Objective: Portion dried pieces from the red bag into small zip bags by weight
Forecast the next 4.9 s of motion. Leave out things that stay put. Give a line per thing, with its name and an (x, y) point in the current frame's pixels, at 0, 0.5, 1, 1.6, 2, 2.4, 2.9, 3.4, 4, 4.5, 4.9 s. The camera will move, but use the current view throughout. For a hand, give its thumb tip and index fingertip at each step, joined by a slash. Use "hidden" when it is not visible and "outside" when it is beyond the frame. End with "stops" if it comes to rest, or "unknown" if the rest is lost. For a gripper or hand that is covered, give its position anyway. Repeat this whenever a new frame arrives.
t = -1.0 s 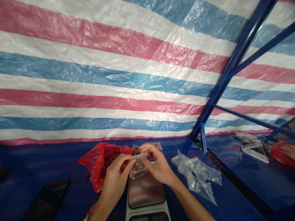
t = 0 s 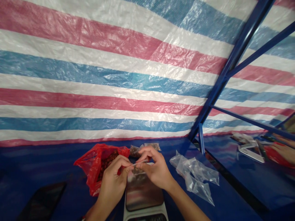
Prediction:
small zip bag of dried pieces: (137, 169) (136, 171) (159, 143) (153, 151) stops
small clear zip bag: hidden hidden hidden (176, 163) (173, 169) (155, 151) (135, 165) (99, 156) (94, 150) stops
small clear plastic scoop cup: hidden hidden hidden hidden hidden (110, 168) (110, 168) (110, 168) (111, 159) (115, 161) (117, 159)
left hand: (131, 163)/(130, 171) (133, 163)/(132, 170) (130, 162)/(131, 151) (127, 162)/(132, 156) (128, 163)/(134, 160) (135, 167)/(138, 163) (132, 163)/(135, 153) (101, 146)/(112, 147) (101, 156)/(94, 144) (102, 155)/(101, 142) unknown
right hand: (136, 163)/(138, 153) (137, 162)/(138, 155) (159, 139)/(160, 135) (174, 151)/(170, 145) (171, 160)/(170, 160) (155, 145)/(155, 147) (139, 158)/(138, 158) (139, 156)/(136, 156) (117, 161)/(113, 158) (120, 160)/(114, 161) (122, 160)/(116, 159)

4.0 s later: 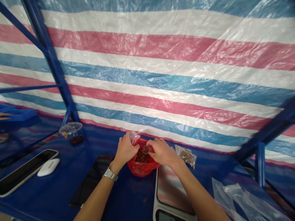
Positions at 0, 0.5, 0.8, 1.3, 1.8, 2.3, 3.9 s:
small clear zip bag: (134, 138) (137, 138) (137, 139) (136, 141) (141, 142) (145, 144) (141, 142)
small clear plastic scoop cup: (146, 150) (149, 152) (150, 152) (149, 154) (148, 147) (153, 141) (150, 138)
left hand: (137, 145)/(133, 133) (140, 144)/(140, 133) unknown
right hand: (150, 153)/(146, 150) (152, 153)/(147, 152) (154, 154)/(149, 151) (148, 158)/(146, 154) (150, 150)/(147, 147) (155, 145)/(151, 141) (152, 141)/(146, 136)

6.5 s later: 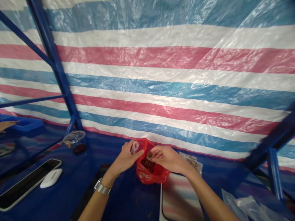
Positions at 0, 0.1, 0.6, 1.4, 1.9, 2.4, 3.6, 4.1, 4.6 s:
small clear zip bag: hidden (135, 146) (145, 153) (142, 156) (139, 150) (137, 150) (143, 152) hidden hidden
small clear plastic scoop cup: (150, 156) (152, 150) (148, 150) (154, 158) (152, 159) (151, 167) (148, 144) (153, 157) (151, 164)
right hand: (153, 159)/(149, 158) (153, 154)/(150, 152) (153, 154)/(140, 147) (160, 158)/(154, 156) (156, 161)/(151, 159) (155, 169)/(145, 169) (153, 148)/(146, 143) (158, 157)/(151, 155) (159, 164)/(148, 163)

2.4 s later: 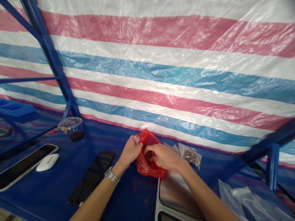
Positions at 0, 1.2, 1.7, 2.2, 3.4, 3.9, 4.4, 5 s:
small clear zip bag: (136, 140) (143, 142) hidden hidden (136, 146) (135, 140) (144, 143) (144, 142)
red plastic bag of dried pieces: (149, 156) (149, 157) (149, 157) hidden (150, 150) (150, 157) stops
small clear plastic scoop cup: (150, 157) (148, 134) (152, 147) (149, 154) (150, 152) (152, 143) (152, 139) (151, 138)
left hand: (140, 143)/(140, 141) (147, 140)/(145, 138) unknown
right hand: (154, 159)/(144, 158) (153, 138)/(146, 133) (157, 147)/(150, 145) (158, 155)/(147, 153) (155, 157)/(147, 153) (156, 146)/(150, 143) (156, 142)/(146, 136) (154, 142)/(144, 136)

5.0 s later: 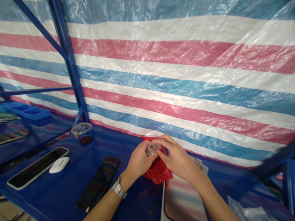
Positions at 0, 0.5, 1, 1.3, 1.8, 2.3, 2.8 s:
small clear zip bag: (149, 150) (150, 152) (150, 151) (146, 147) (149, 148) (167, 159) (183, 198)
left hand: (157, 152)/(155, 149) (158, 153)/(154, 151) (158, 152)/(153, 151) (150, 149)/(148, 146) (151, 151)/(149, 138) (166, 167)/(163, 140) (165, 165)/(170, 162)
right hand: (159, 151)/(150, 144) (159, 150)/(152, 144) (160, 151)/(152, 144) (161, 147)/(156, 142) (156, 151)/(154, 151) (173, 151)/(172, 154) (184, 176)/(182, 178)

